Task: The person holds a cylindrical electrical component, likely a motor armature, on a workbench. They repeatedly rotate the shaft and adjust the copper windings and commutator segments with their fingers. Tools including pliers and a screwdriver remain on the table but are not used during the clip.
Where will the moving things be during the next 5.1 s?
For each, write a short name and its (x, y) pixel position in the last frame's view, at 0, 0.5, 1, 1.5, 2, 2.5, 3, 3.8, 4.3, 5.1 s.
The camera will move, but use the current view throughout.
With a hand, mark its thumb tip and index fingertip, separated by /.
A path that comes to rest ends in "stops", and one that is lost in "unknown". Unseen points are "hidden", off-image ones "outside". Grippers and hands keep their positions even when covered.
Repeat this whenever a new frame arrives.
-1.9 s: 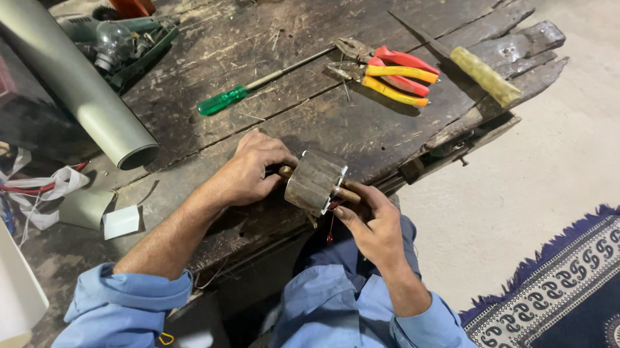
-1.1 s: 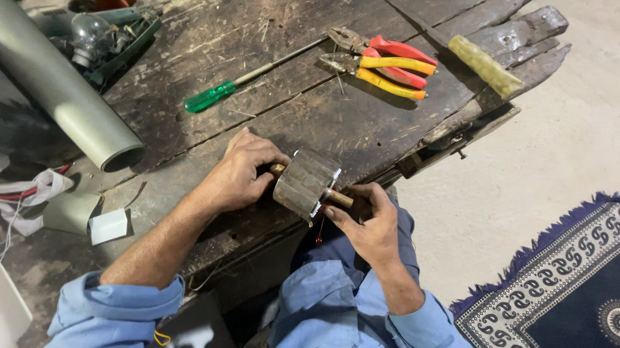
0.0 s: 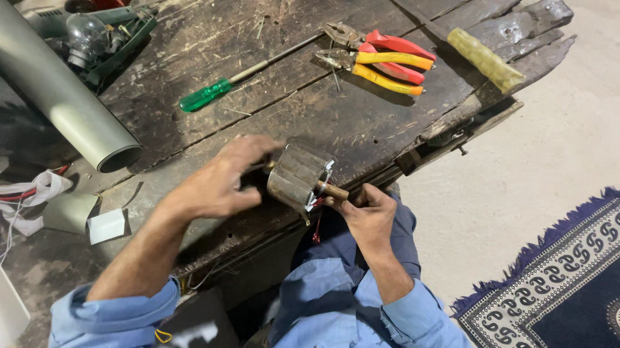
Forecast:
cylindrical metal motor core with shaft and copper windings: (299, 179) (309, 173) (306, 163) (304, 175) (304, 173) (325, 171) (349, 171) (308, 166) stops
left hand: (257, 194)/(281, 146) (328, 199)/(340, 166) (322, 192)/(333, 160) (327, 222)/(338, 157) (284, 207)/(286, 159) (294, 224)/(274, 209) (251, 233)/(197, 214) (327, 275)/(319, 279) (355, 269)/(379, 250) (333, 251)/(339, 262)
right hand: (334, 197)/(355, 211) (346, 200)/(364, 220) (367, 233)/(384, 249) (397, 265)/(407, 241) (333, 188)/(342, 174) (361, 180)/(361, 158) (368, 182)/(369, 160) (324, 196)/(337, 189) (360, 238)/(364, 217) (345, 226)/(341, 220)

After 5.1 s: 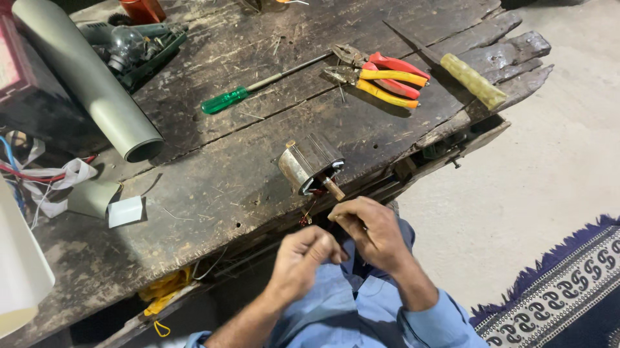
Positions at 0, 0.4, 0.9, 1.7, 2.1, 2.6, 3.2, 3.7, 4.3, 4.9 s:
cylindrical metal motor core with shaft and copper windings: (311, 164) (311, 164) (315, 164) (308, 174) (307, 173) (307, 173) (309, 175) (308, 173) (302, 173) (300, 172)
left hand: (330, 241)/(334, 253) (297, 204)/(306, 217) (298, 174)/(281, 141) (310, 153)/(321, 133) (288, 143)/(290, 128) (277, 155)/(273, 140) (269, 152)/(260, 140) (271, 168)/(268, 164) (278, 171)/(282, 144) (269, 173)/(267, 151)
right hand: (341, 218)/(338, 212) (339, 233)/(337, 221) (340, 222)/(344, 217) (331, 214)/(336, 210) (333, 213)/(338, 207) (335, 208)/(326, 191) (334, 196)/(337, 195) (338, 196)/(334, 191) (370, 191)/(360, 175) (354, 197)/(350, 177)

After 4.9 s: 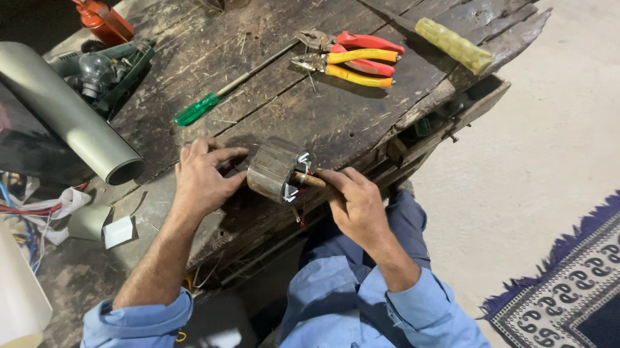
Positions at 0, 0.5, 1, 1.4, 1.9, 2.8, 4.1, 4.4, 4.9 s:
cylindrical metal motor core with shaft and copper windings: (277, 170) (268, 175) (306, 170) (330, 165) (304, 166) (314, 170) (293, 157) stops
left hand: (248, 175)/(243, 153) (245, 180)/(249, 158) (259, 180)/(255, 161) (256, 181)/(259, 162) (259, 180)/(264, 164) (268, 181)/(270, 159) (310, 192)/(308, 145) (306, 190)/(304, 143) (366, 291)/(369, 272)
right hand: (332, 189)/(322, 169) (361, 193)/(351, 177) (357, 184)/(351, 170) (388, 179)/(380, 164) (413, 186)/(404, 176) (344, 186)/(352, 177) (355, 228)/(368, 245) (391, 281)/(394, 288) (407, 288)/(408, 280)

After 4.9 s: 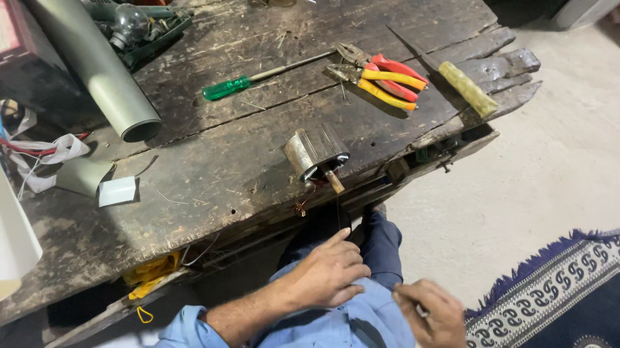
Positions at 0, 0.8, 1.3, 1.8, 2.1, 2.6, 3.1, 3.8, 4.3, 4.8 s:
left hand: (362, 291)/(367, 274) (287, 185)/(296, 193) (304, 160)/(289, 117) (306, 160)/(289, 113) (316, 154)/(322, 123) (303, 137)/(299, 118) (284, 143)/(279, 125) (270, 145)/(264, 140) (278, 159)/(274, 151) (276, 159)/(277, 148)
right hand: (397, 294)/(399, 286) (327, 220)/(330, 209) (348, 212)/(353, 211) (351, 210)/(357, 209) (343, 209)/(353, 213) (335, 210)/(341, 205) (332, 192)/(344, 172) (341, 181)/(339, 171) (338, 189)/(340, 172) (359, 177)/(358, 168)

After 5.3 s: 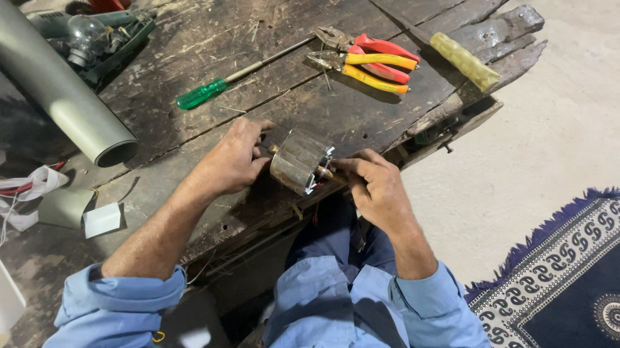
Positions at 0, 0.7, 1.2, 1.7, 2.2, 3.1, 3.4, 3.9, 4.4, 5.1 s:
cylindrical metal motor core with shaft and copper windings: (301, 162) (302, 164) (315, 169) (339, 162) (337, 158) (301, 153) (298, 152) (292, 154) stops
left hand: (268, 160)/(271, 125) (266, 164)/(275, 146) (281, 181)/(284, 155) (280, 180)/(293, 162) (278, 178)/(291, 153) (313, 185)/(323, 145) (313, 186)/(323, 147) (357, 239)/(378, 219) (371, 253)/(363, 252) (277, 191)/(286, 203)
right hand: (352, 174)/(336, 160) (386, 202)/(380, 194) (340, 186)/(342, 162) (376, 176)/(378, 158) (373, 175)/(377, 166) (342, 191)/(355, 210) (384, 249)/(394, 263) (397, 281)/(398, 279) (392, 236)/(396, 231) (329, 222)/(328, 209)

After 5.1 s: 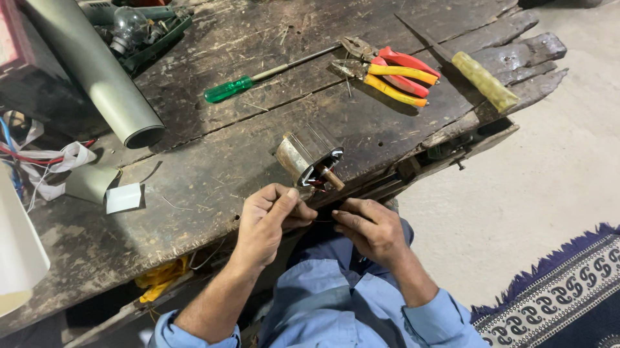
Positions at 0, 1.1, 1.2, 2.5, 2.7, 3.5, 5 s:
cylindrical metal motor core with shaft and copper windings: (309, 156) (307, 161) (307, 160) (309, 162) (310, 162) (306, 160) (337, 169)
left hand: (290, 191)/(297, 202) (311, 157)/(320, 119) (308, 154)/(322, 123) (257, 136)/(252, 120) (258, 140)/(250, 136) (273, 153)/(282, 122) (285, 185)/(298, 158)
right hand: (337, 226)/(338, 213) (335, 215)/(343, 212) (334, 214)/(343, 211) (337, 185)/(330, 178) (338, 185)/(329, 176) (360, 179)/(351, 165) (362, 200)/(374, 161)

